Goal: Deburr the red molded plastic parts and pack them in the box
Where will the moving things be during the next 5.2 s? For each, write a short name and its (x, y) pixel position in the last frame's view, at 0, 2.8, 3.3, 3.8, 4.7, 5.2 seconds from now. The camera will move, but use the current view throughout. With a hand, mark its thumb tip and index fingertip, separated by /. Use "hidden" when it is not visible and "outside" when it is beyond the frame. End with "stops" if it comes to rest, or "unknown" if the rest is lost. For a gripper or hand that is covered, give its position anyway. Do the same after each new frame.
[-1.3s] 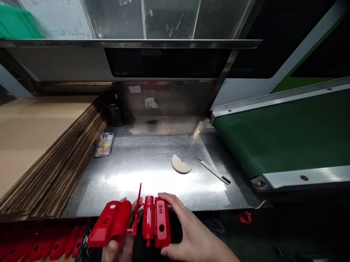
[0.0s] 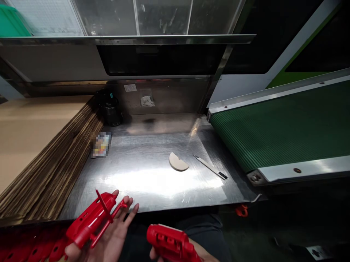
red molded plastic part: (91, 219) hidden hidden (170, 230) outside outside
red molded plastic part: (172, 245) hidden (153, 182) stops
slim white craft knife: (211, 167) (211, 167) (211, 167) (211, 167) (200, 180) (175, 251)

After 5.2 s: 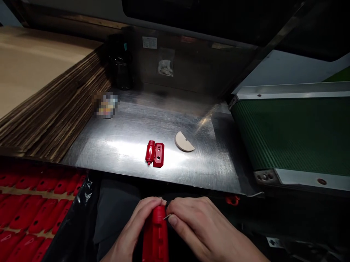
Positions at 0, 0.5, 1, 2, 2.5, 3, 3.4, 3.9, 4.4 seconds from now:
red molded plastic part: (156, 234) (154, 235) (153, 238) (156, 240) (158, 233) (163, 220) (162, 222) (156, 210) (134, 197)
slim white craft knife: (167, 216) (163, 213) (165, 217) (170, 222) (179, 205) (184, 204) (181, 203) (209, 158) (204, 154)
left hand: outside/(160, 204) outside/(157, 201) outside/(158, 204) outside/(159, 205) (158, 245)/(161, 199) (157, 223)/(167, 190) (155, 226)/(167, 194) (166, 239)/(148, 180) (123, 220)/(134, 171)
right hand: (169, 215)/(181, 231) (166, 212)/(173, 226) (166, 219)/(175, 235) (167, 226)/(174, 238) (167, 215)/(170, 218) (170, 206)/(168, 205) (169, 207)/(170, 210) (205, 157)/(203, 154) (180, 143)/(185, 137)

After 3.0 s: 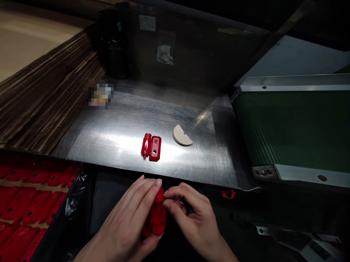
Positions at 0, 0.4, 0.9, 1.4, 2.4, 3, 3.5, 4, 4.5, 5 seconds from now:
red molded plastic part: (156, 215) (155, 217) (150, 205) (126, 193) (115, 176) (116, 175) (121, 175) (115, 176) (133, 182) (153, 194)
slim white craft knife: (178, 202) (174, 200) (207, 152) (202, 147) stops
beige half-round pad: (182, 136) (182, 136) (182, 136) (177, 132) (146, 178) (146, 180) (153, 183) (152, 184) (187, 146) (188, 147)
left hand: (150, 218)/(161, 185) (148, 220)/(162, 188) (159, 233)/(142, 174) (111, 217)/(126, 164) (131, 188)/(106, 159) (128, 187)/(108, 157) (134, 190)/(112, 157) (126, 193)/(110, 156) (141, 207)/(124, 159) (160, 215)/(148, 166)
right hand: (165, 201)/(162, 200) (163, 202)/(164, 205) (203, 152)/(201, 148) (178, 136)/(183, 131) (143, 182)/(144, 188) (142, 180)/(144, 188) (148, 183)/(150, 192) (144, 183)/(145, 187) (183, 147)/(192, 139) (157, 175)/(147, 171)

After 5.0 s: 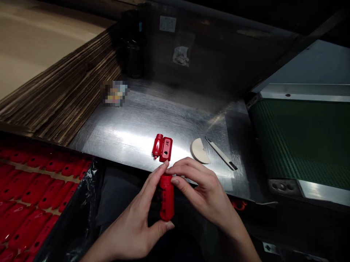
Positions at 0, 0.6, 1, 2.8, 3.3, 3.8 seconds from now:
red molded plastic part: (167, 196) (164, 183) (163, 184) (159, 199) (143, 204) (149, 206)
left hand: (172, 218)/(162, 167) (149, 181)/(168, 177) (138, 171)/(168, 184) (160, 196)/(155, 195) (142, 211)/(140, 208) (150, 193)/(154, 192)
right hand: (173, 177)/(163, 172) (181, 166)/(181, 175) (177, 166)/(179, 177) unknown

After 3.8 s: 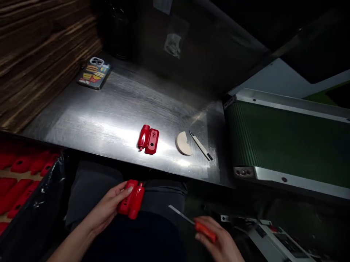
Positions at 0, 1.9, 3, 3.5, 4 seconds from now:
red molded plastic part: (132, 199) outside outside outside outside

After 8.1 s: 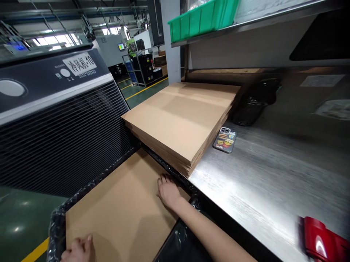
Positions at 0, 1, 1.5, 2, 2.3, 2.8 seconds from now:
red molded plastic part: (325, 242) (325, 242) (348, 260) outside outside outside
brown cardboard sheet: (126, 215) (141, 190) (222, 202) stops
right hand: (157, 192)/(156, 181) (159, 207)/(158, 198) outside outside outside outside

